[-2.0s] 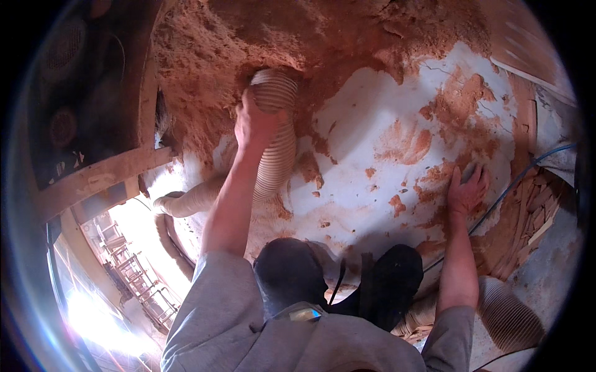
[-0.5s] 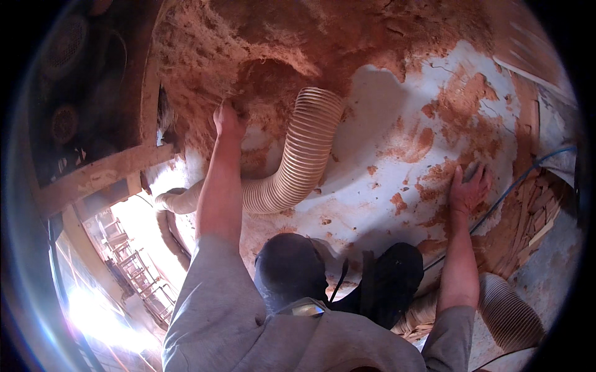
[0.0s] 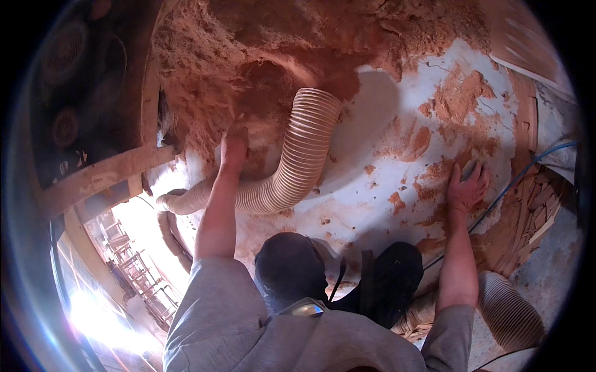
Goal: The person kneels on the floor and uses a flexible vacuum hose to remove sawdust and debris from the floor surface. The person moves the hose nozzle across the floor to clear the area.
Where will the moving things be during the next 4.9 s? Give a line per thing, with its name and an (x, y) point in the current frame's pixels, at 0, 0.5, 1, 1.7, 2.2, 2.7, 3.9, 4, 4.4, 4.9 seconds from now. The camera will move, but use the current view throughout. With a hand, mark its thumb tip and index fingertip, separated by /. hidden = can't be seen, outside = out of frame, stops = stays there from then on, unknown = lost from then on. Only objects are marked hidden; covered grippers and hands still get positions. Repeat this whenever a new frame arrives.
ribbed flexible vacuum hose: (298, 167) (298, 167) (298, 167) (298, 167) (298, 167) (302, 182) (244, 180) (248, 173) (266, 163) (279, 162)
left hand: (246, 133)/(244, 129) (245, 116)/(245, 122) (261, 126)/(255, 130) (287, 121)/(286, 125) (519, 254)/(540, 210) (322, 139)/(280, 108) (257, 139)/(259, 100) (266, 131)/(259, 93) (292, 117)/(279, 78) (324, 116)/(326, 72)
right hand: (457, 166)/(479, 161) (456, 164)/(478, 158) (455, 165)/(478, 160) (442, 164)/(469, 159) (444, 158)/(468, 156) (452, 163)/(475, 158) stops

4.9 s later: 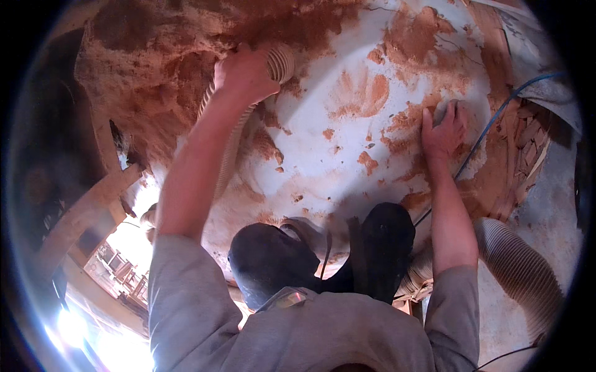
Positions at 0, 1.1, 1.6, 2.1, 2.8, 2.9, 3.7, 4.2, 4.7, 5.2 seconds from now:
ribbed flexible vacuum hose: (233, 149) (222, 159) (201, 190) (225, 202) (239, 131) (242, 128) (226, 159) (234, 141) (256, 151) (267, 119)
left hand: (269, 89)/(262, 43) (256, 97)/(257, 52) (201, 157)/(198, 118) (230, 166)/(213, 135) (271, 68)/(252, 27) (277, 64)/(263, 22) (310, 111)/(282, 62) (255, 87)/(238, 46) (298, 100)/(293, 51) (303, 52)/(279, 15)

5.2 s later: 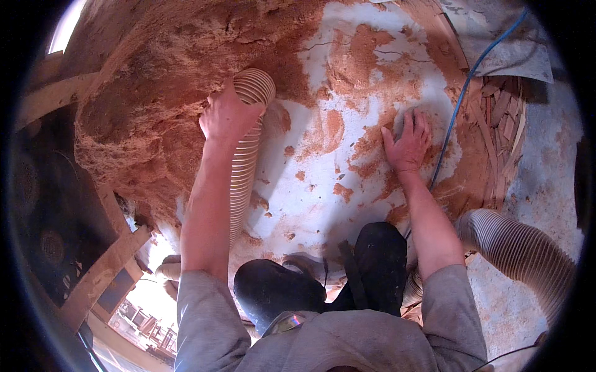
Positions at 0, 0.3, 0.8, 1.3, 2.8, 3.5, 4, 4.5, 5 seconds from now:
ribbed flexible vacuum hose: (242, 177) (240, 166) (249, 156) (249, 146) (287, 119) (234, 147) (239, 160) (212, 171) (263, 168)
left hand: (257, 111)/(230, 80) (261, 99)/(238, 63) (266, 91)/(237, 63) (266, 91)/(237, 58) (289, 34)/(291, 36) (309, 115)/(282, 63) (256, 86)/(227, 53) (254, 101)/(265, 59) (327, 99)/(331, 59)

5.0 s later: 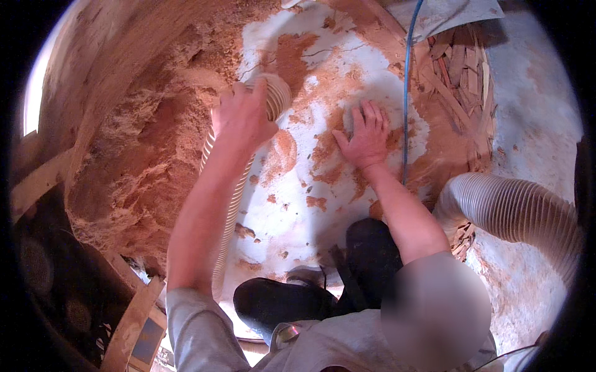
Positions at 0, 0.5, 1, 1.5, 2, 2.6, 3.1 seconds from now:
ribbed flexible vacuum hose: (233, 205) (225, 119) (229, 193) (216, 182) (204, 237) (214, 216) (225, 215)
left hand: (269, 123)/(261, 83) (291, 62)/(276, 47) (217, 116)/(186, 104) (229, 100)/(201, 76) (239, 166)/(213, 142) (202, 160)/(179, 133) (236, 155)/(221, 117)

